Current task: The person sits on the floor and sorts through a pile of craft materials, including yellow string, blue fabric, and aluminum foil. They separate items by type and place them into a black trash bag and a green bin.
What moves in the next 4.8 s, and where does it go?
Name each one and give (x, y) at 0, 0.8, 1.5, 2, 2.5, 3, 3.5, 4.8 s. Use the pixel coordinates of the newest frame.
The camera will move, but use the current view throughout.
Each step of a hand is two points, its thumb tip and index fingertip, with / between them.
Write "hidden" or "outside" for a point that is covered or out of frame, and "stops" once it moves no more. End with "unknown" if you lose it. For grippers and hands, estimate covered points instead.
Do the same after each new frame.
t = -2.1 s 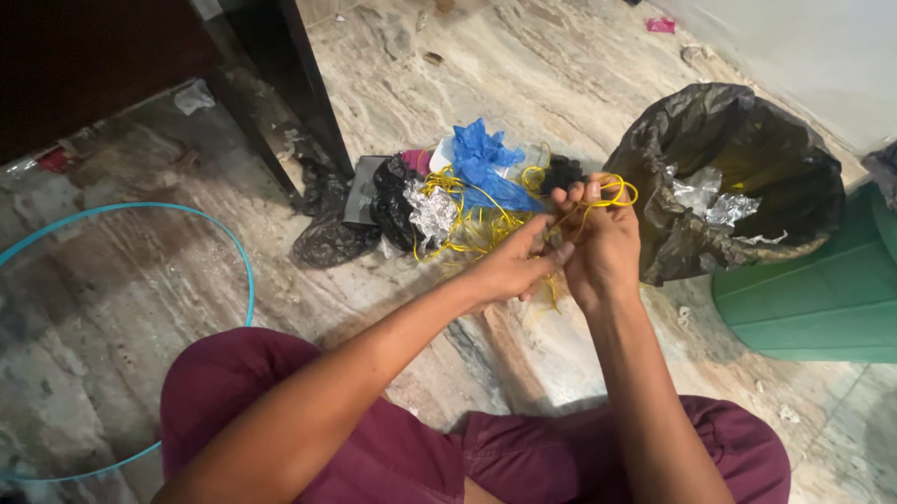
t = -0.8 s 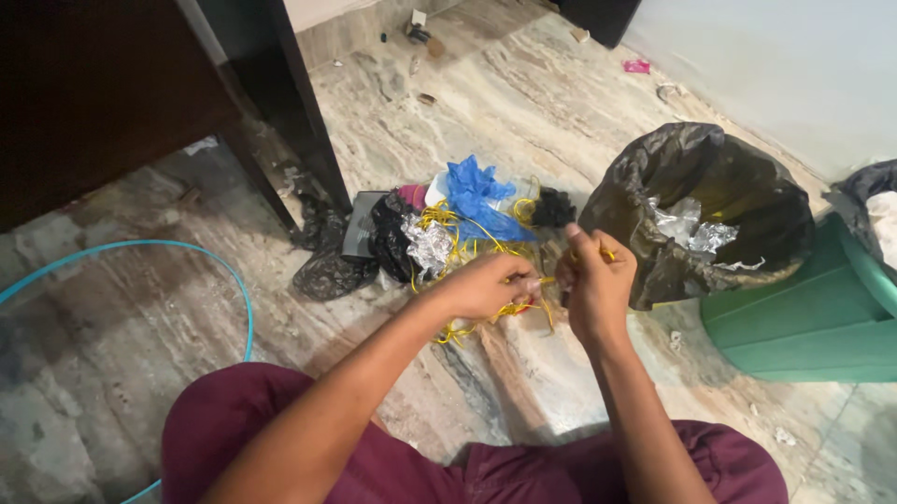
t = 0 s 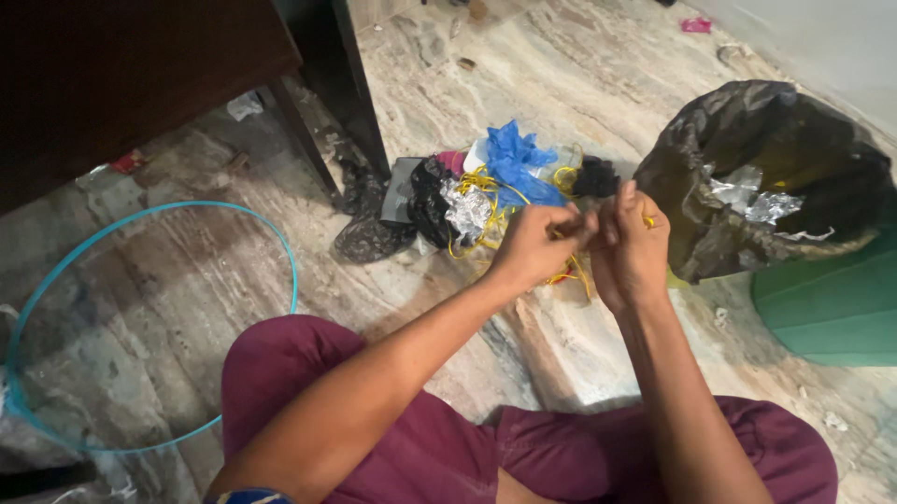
yellow string piece: (648, 220) (682, 192) (712, 168) stops
yellow string piece: hidden hidden (541, 251) (559, 206) (547, 215) (596, 229) (601, 225) (634, 206)
left hand: (588, 232)/(587, 230) (730, 243)/(733, 233) (535, 262)/(524, 258) (544, 217)/(548, 166) (547, 209)/(546, 195) (568, 227)/(551, 229) (564, 229)/(551, 231) (579, 244)/(569, 244)
right hand: (633, 188)/(620, 223) (707, 168)/(707, 151) (561, 265)/(546, 244) (589, 211)/(581, 206) (573, 229)/(577, 229) (642, 175)/(638, 209) (658, 195)/(646, 221) (716, 166)/(685, 199)

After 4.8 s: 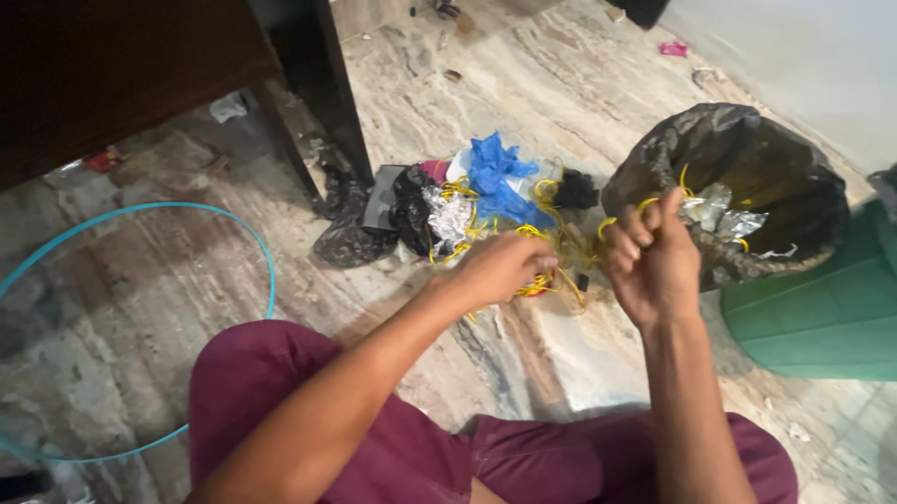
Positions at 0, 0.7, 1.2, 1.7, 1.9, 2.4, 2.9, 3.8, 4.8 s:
yellow string piece: (608, 227) (632, 210) (605, 220) (546, 214) (539, 233) (749, 149) (734, 167) (709, 197) (709, 197)
left hand: (556, 262)/(547, 261) (542, 246)/(532, 244) (536, 235)/(520, 245) (545, 233)/(540, 233) (537, 205)/(540, 216) (629, 240)/(625, 208) (701, 223)/(686, 212) (670, 220)/(671, 201) (523, 246)/(525, 225)
right hand: (685, 192)/(656, 223) (636, 212)/(642, 211) (600, 222)/(607, 222) (546, 238)/(538, 224) (528, 256)/(522, 243) (764, 165)/(777, 169) (671, 229)/(664, 214) (749, 201)/(744, 189) (531, 257)/(528, 248)

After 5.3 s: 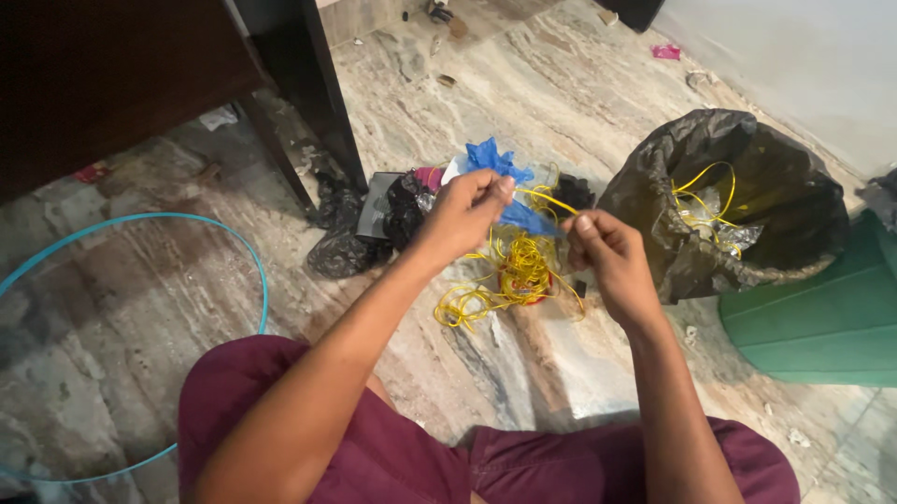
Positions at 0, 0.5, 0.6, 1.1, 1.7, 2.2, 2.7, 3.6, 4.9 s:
yellow string piece: (544, 197) (563, 230) (578, 218) (577, 209) (595, 209) (579, 207) (537, 235) (526, 231) (644, 216)
left hand: (510, 182)/(507, 202) (551, 237)/(546, 242) (548, 222)/(543, 223) (563, 246)/(558, 243) (551, 241)/(549, 245) (552, 258)/(550, 265) (496, 189)/(488, 209) (526, 200)/(524, 202) (634, 213)/(633, 203)
right hand: (580, 219)/(564, 233) (588, 222)/(579, 210) (578, 231)/(571, 225) (577, 219)/(572, 221) (585, 229)/(582, 217) (568, 223)/(564, 211) (539, 247)/(538, 249) (531, 247)/(520, 254) (680, 223)/(675, 185)

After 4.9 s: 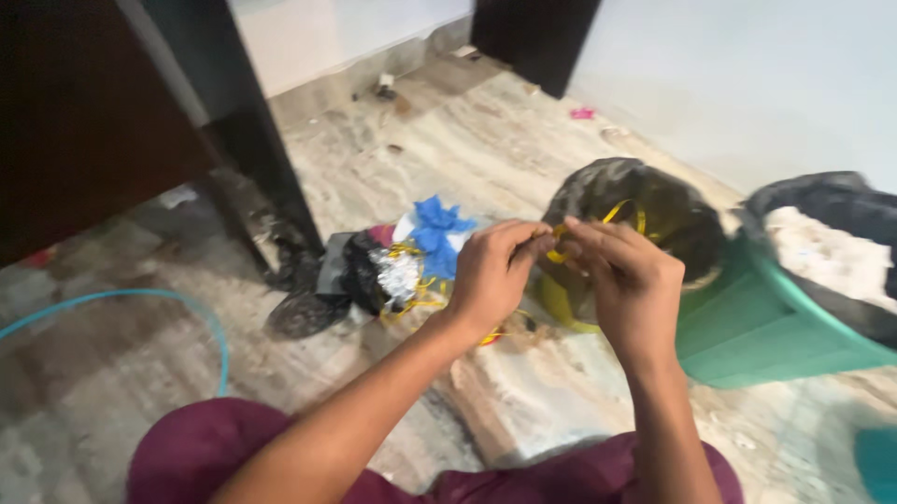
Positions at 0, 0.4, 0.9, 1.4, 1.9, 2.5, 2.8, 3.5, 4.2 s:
yellow string piece: (558, 244) (620, 221) (631, 231) stops
yellow string piece: hidden hidden hidden (455, 311) (468, 283) (461, 239) (427, 209) (474, 266) (514, 280)
left hand: (547, 242)/(547, 233) (610, 229)/(601, 200) (481, 289)/(480, 270) (447, 331)/(447, 302) (459, 281)/(456, 283) (438, 206)/(442, 228) (359, 169)/(376, 189) (478, 257)/(472, 258) (496, 302)/(492, 302)
right hand: (584, 247)/(574, 216) (636, 229)/(627, 215) (557, 246)/(554, 236) (467, 333)/(460, 331) (490, 277)/(484, 269) (483, 267)/(480, 259) (503, 268)/(499, 261) (483, 270)/(480, 261) (535, 249)/(531, 240)

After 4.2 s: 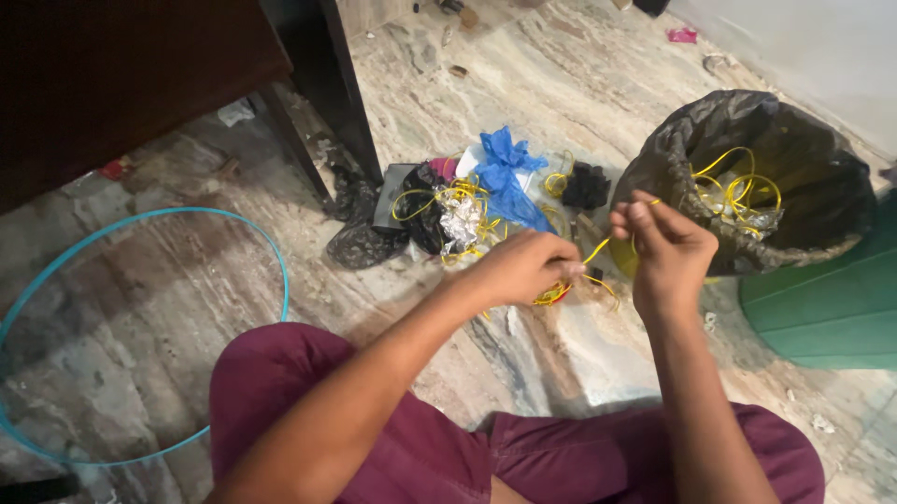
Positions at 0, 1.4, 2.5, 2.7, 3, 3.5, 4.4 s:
yellow string piece: (600, 246) (597, 209) (592, 210) (569, 223) (668, 194) (572, 227) (676, 203)
left hand: (579, 270)/(572, 269) (573, 227)/(575, 229) (570, 231)/(569, 228) (556, 206)/(547, 209) (585, 273)/(564, 276) (564, 207)/(564, 206) (629, 228)/(642, 213)
right hand: (628, 214)/(623, 203) (599, 230)/(593, 210) (592, 227)/(592, 212) (573, 237)/(565, 233) (654, 201)/(647, 188) (574, 239)/(561, 234) (646, 209)/(658, 209)

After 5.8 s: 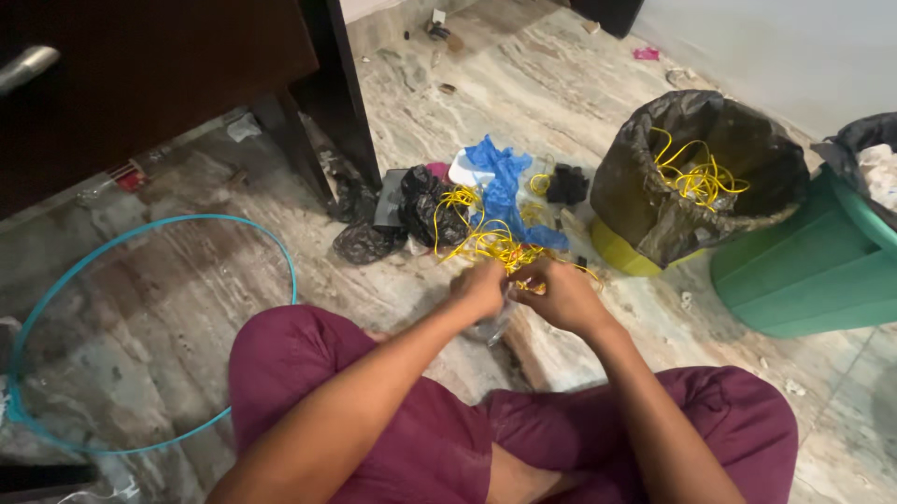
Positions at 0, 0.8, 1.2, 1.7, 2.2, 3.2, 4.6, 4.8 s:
crumpled aluminum foil: (498, 311) (559, 224) (711, 140) (688, 156) (668, 171) stops
left hand: (498, 296)/(496, 285) (539, 242)/(552, 224) (652, 189)/(660, 174) (661, 195)/(657, 196) (538, 245)/(531, 236) (548, 193)/(546, 189) (552, 246)/(546, 254) (524, 253)/(521, 253)
right hand: (510, 295)/(511, 279) (559, 242)/(556, 226) (715, 144)/(735, 132) (644, 208)/(635, 206) (588, 238)/(580, 224) (575, 195)/(576, 187) (582, 193)/(584, 187) (596, 192)/(588, 190)

